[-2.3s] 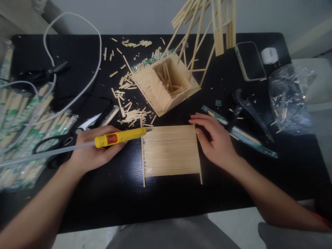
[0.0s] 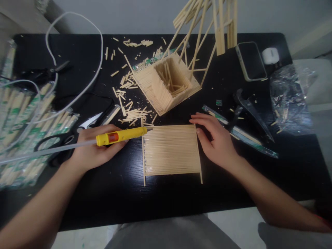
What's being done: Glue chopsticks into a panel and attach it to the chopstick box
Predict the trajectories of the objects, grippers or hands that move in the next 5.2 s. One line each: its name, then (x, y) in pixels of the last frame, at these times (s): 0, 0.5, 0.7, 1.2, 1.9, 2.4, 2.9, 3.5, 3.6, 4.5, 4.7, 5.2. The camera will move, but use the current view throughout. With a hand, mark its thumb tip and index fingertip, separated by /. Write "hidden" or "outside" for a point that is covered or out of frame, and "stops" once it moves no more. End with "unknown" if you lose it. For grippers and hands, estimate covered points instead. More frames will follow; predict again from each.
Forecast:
yellow hot glue gun: (122, 136) (122, 135) (120, 135) (112, 125) (116, 133) (116, 133) (118, 132) (120, 129) (119, 129) (61, 62) (81, 55) (109, 64)
left hand: (126, 138)/(122, 139) (127, 138)/(122, 139) (126, 137)/(123, 138) (122, 130)/(117, 125) (133, 140)/(135, 129) (134, 140)/(136, 131) (135, 141)/(137, 131) (136, 139)/(134, 135) (136, 140)/(134, 135) (85, 84)/(76, 75) (88, 76)/(85, 68) (113, 79)/(106, 71)

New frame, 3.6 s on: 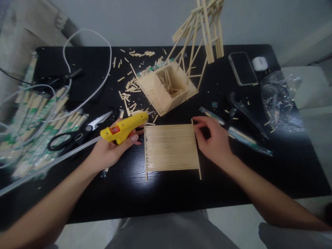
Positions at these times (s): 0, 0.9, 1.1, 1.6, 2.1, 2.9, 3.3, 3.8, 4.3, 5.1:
yellow hot glue gun: (124, 127) (78, 68) (94, 63) (116, 70) (87, 61) (118, 77) (120, 78) (121, 83) stops
left hand: (140, 136)/(138, 133) (98, 87)/(90, 80) (100, 80)/(97, 75) (120, 84)/(113, 77) (96, 73)/(83, 68) (111, 86)/(114, 77) (111, 85)/(112, 74) (138, 148)/(138, 151) (143, 149)/(144, 138) (136, 141)/(133, 130)
right hand: (197, 127)/(193, 120) (194, 127)/(191, 118) (194, 127)/(190, 119) (194, 126)/(190, 120) (194, 126)/(190, 120) (194, 126)/(190, 120) (194, 126)/(190, 120) (195, 128)/(192, 119) (196, 143)/(194, 134) (182, 147)/(180, 136)

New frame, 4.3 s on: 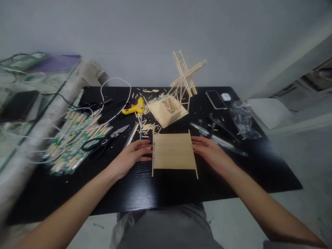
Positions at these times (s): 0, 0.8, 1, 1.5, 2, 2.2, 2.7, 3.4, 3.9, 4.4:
flat chopstick panel: (174, 151) (168, 151) (165, 150) (165, 155) (165, 157) (165, 158) (166, 154) (163, 156) (166, 163) (167, 164)
left hand: (153, 147)/(152, 142) (149, 141)/(145, 136) (154, 144)/(154, 141) (155, 145)/(157, 143) (153, 144)/(157, 154) (156, 149)/(158, 152) (154, 145)/(157, 146) (152, 143)/(154, 151) (159, 153)/(158, 143) (154, 149)/(154, 148)
right hand: (190, 145)/(188, 139) (180, 145)/(178, 140) (177, 144)/(175, 141) (173, 141)/(172, 143) (176, 140)/(171, 148) (175, 141)/(171, 148) (174, 144)/(169, 146) (198, 126)/(195, 127) (221, 129)/(224, 125) (217, 126)/(219, 123)

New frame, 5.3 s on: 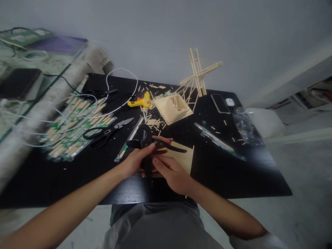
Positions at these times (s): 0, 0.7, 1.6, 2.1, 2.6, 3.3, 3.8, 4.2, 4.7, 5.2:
flat chopstick panel: (181, 158) (170, 160) (192, 147) (218, 138) (197, 133) (192, 146) (197, 150) (199, 151) (203, 154) (207, 156)
black cutting shears: (150, 145) (136, 130) (153, 100) (166, 60) (161, 79) (176, 97) (181, 96) (181, 99) stops
right hand: (150, 161)/(140, 166) (183, 171)/(188, 144) (215, 140)/(210, 130) unknown

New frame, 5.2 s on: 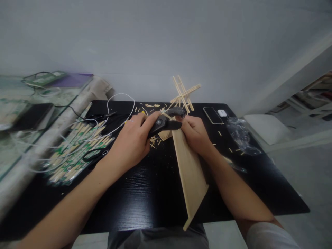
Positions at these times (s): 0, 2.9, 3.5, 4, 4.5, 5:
flat chopstick panel: (190, 173) (207, 157) (166, 140) (169, 138) (166, 139) (166, 132)
black cutting shears: (162, 122) (148, 110) (151, 117) (154, 121) (152, 121) (124, 96)
left hand: (145, 134)/(159, 113) (154, 122)/(146, 130) (153, 126)/(142, 122) (149, 130)/(141, 127) (142, 132)/(138, 130) (133, 107)/(127, 117)
right hand: (175, 114)/(183, 131) (163, 118)/(166, 137) (171, 121)/(178, 132) (170, 123)/(177, 134) (170, 124)/(177, 135) (188, 111)/(187, 124)

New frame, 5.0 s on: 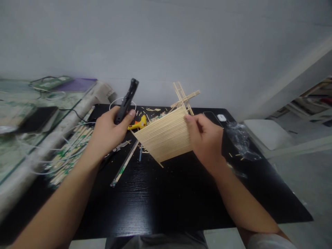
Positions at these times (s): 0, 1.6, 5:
flat chopstick panel: (166, 136) (181, 158) hidden
black cutting shears: (127, 102) (150, 121) (150, 119)
left hand: (135, 112)/(129, 121) (147, 130)/(146, 126) (154, 129)/(149, 136)
right hand: (187, 116)/(187, 129) (168, 121)/(169, 139) unknown

